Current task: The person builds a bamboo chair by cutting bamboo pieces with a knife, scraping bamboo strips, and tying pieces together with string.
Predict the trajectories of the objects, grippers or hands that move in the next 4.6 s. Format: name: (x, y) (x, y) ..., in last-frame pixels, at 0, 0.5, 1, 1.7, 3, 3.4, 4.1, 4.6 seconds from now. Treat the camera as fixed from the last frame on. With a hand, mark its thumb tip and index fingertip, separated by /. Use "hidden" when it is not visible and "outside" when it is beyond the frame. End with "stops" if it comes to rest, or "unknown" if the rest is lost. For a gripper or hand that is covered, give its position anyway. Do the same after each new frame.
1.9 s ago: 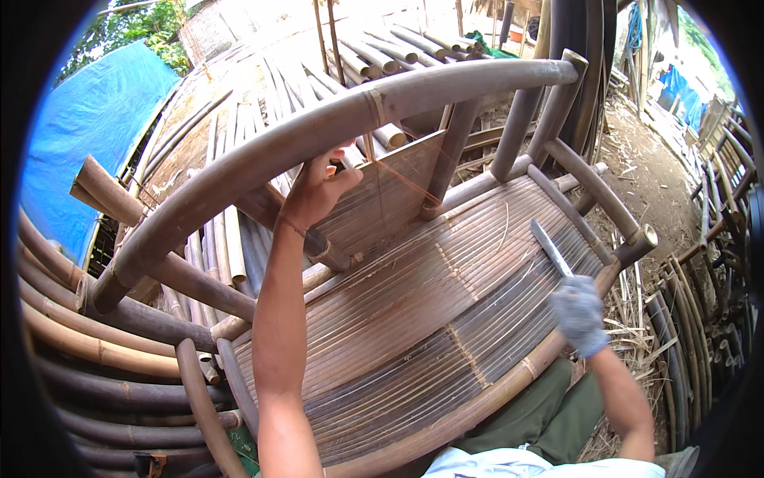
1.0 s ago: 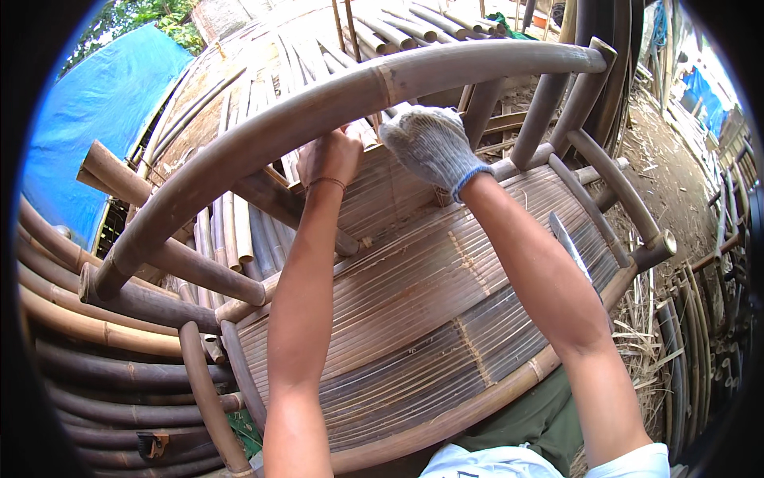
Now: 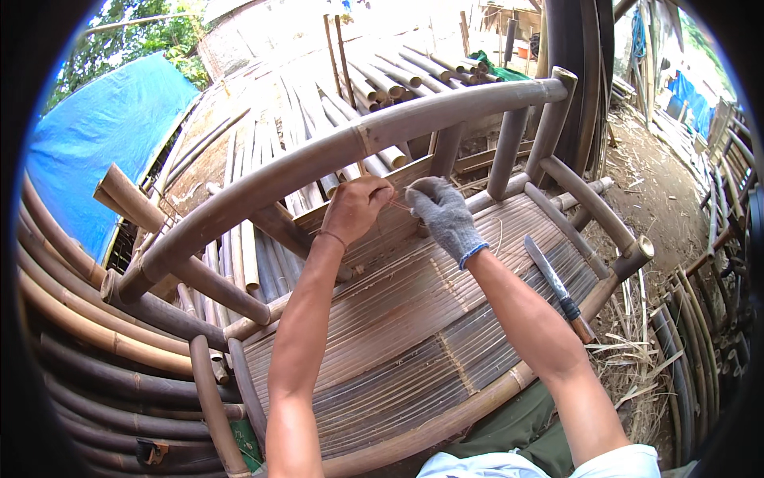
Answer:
thin orange string: (400, 204) (402, 207) (404, 200) (392, 193) stops
right hand: (412, 193)/(412, 187) (393, 218)/(413, 186) (417, 199)/(418, 197) (401, 197)/(405, 199) (389, 195)/(392, 191) (393, 196)/(393, 194) (392, 195)/(395, 192) (397, 199)/(394, 185)

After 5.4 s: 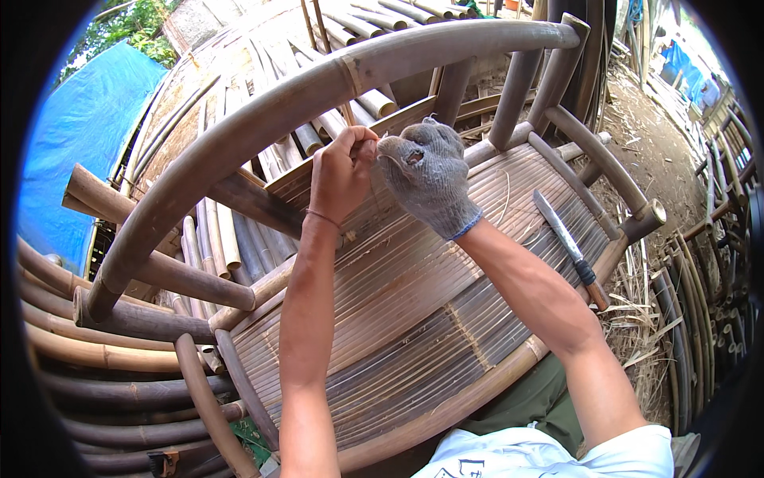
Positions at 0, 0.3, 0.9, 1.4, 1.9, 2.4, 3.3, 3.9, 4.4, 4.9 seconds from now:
thin orange string: (376, 146) (375, 139) (369, 133) (386, 140) (387, 143) (381, 142) (383, 150) (389, 147) (388, 144) (473, 229)
left hand: (370, 142)/(370, 140) (366, 139)/(370, 138) (365, 134)/(369, 132) (380, 145)/(382, 139) (379, 144)/(385, 134) (375, 142)/(379, 133) (373, 143)/(375, 139) (381, 145)/(382, 141) (363, 138)/(366, 134) (386, 160)/(381, 157)
right hand: (390, 157)/(389, 151) (385, 143)/(388, 142) (376, 141)/(382, 134) (393, 144)/(393, 138) (393, 146)/(394, 143) (388, 144)/(396, 136) (392, 148)/(398, 150) (400, 160)/(398, 160) (406, 197)/(424, 167) (540, 328)/(535, 324)

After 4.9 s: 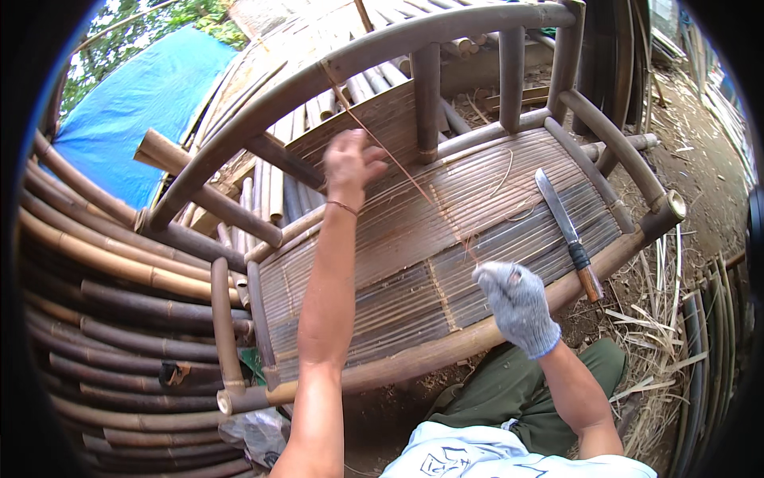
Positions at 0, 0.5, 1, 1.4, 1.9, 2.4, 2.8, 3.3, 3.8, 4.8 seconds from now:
thin orange string: (412, 179) (399, 173) (372, 144) (354, 126) (337, 109) (365, 117) (366, 129) (368, 122) (362, 114) (350, 121)
left hand: (363, 131)/(367, 130) (482, 257)/(477, 259) (334, 125)/(319, 119) (342, 105)/(341, 111) (318, 120)/(318, 105) (357, 122)/(363, 108) (349, 118)/(352, 117) (355, 120)/(357, 111) (354, 123)/(350, 119) (341, 127)/(342, 121)
right hand: (479, 284)/(477, 281) (511, 262)/(505, 243) (422, 173)/(432, 144) (372, 109)/(361, 99) (342, 106)/(344, 106) (375, 119)/(374, 117) (392, 123)/(381, 83) (377, 125)/(376, 120) (371, 103)/(371, 102) (364, 123)/(353, 110)

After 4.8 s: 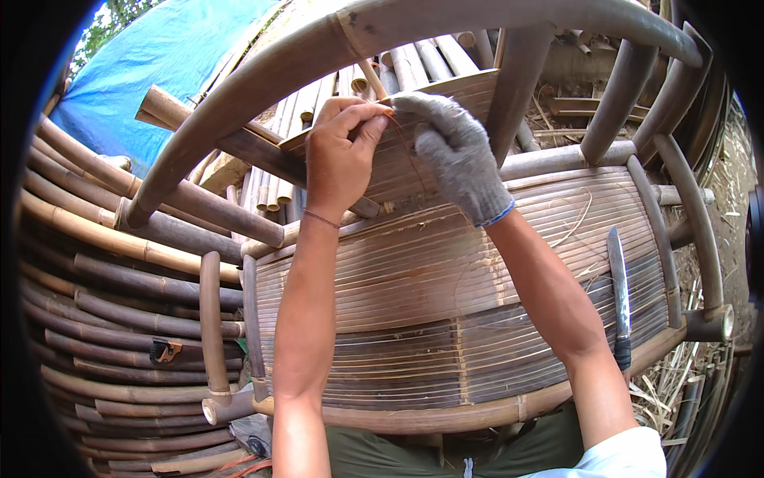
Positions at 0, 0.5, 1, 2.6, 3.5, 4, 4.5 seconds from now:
thin orange string: (393, 115) (375, 123) (375, 121) (380, 115) (389, 112) stops
left hand: (377, 120)/(380, 110) (371, 125)/(375, 119) (372, 127)/(376, 122) (391, 128)/(393, 120) (391, 124)/(391, 111) (387, 113)/(384, 109) (386, 116)/(385, 112)
right hand: (414, 124)/(401, 100) (390, 125)/(391, 113) (393, 128)/(394, 115) (398, 130)/(402, 121) (403, 126)/(409, 119) (404, 134)/(408, 119) (397, 126)/(405, 115)

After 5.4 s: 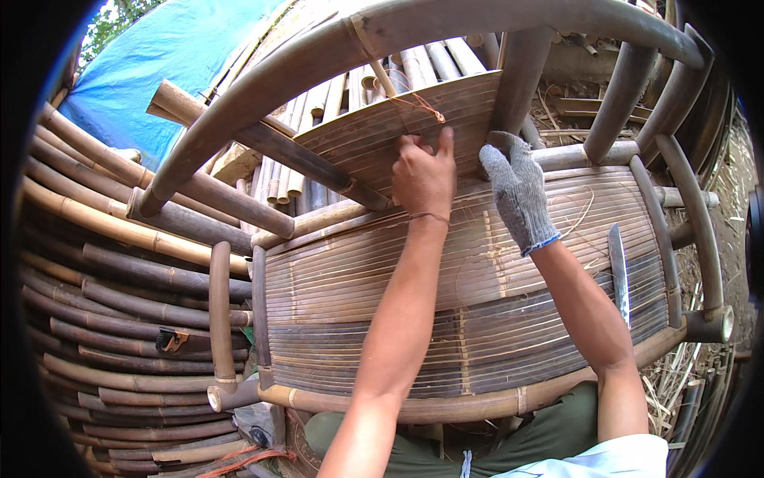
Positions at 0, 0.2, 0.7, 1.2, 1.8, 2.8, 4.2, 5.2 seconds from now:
large knife with orange and black handle: (621, 293) (621, 293) (621, 293) (621, 293) (621, 293) (621, 293) outside outside
thin orange string: (430, 111) (430, 146) (453, 95) (457, 134) (453, 142) (583, 316) stops
left hand: (444, 133)/(427, 149) (500, 238)/(497, 247) (356, 129)/(349, 97) (391, 97)/(391, 86) (396, 94)/(389, 86) (364, 110)/(376, 63) (582, 457)/(584, 447) (581, 416)/(592, 412)
right hand: (486, 147)/(494, 139) (491, 135)/(489, 135) (540, 85)/(521, 90) (489, 185)/(491, 182) (469, 234)/(471, 227) (687, 396)/(689, 405) outside outside

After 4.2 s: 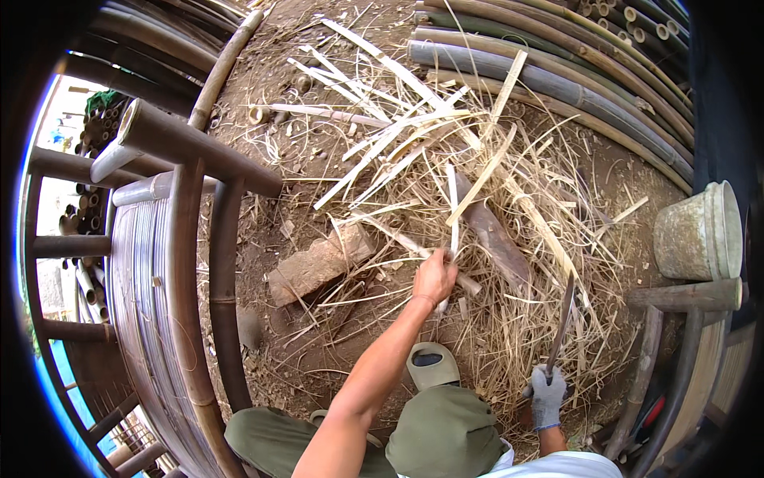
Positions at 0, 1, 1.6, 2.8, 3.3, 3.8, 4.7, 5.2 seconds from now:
large knife with orange and black handle: (559, 335) (508, 303) (429, 182) hidden hidden hidden (306, 359) (430, 283)
short dark bamboo tube: hidden hidden hidden outside (96, 416) (75, 386) (140, 436) (296, 383)
left hand: (450, 261)/(440, 252) (251, 334)/(250, 317) outside outside (122, 449)/(97, 443) (91, 411)/(72, 399) (169, 477)/(147, 432) (292, 411)/(297, 384)
right hand: (537, 369)/(537, 369) (509, 319)/(511, 326) (474, 212)/(469, 191) (187, 380)/(170, 367) (182, 379)/(177, 369) (186, 368)/(175, 359) (201, 357)/(185, 341) (439, 299)/(455, 273)

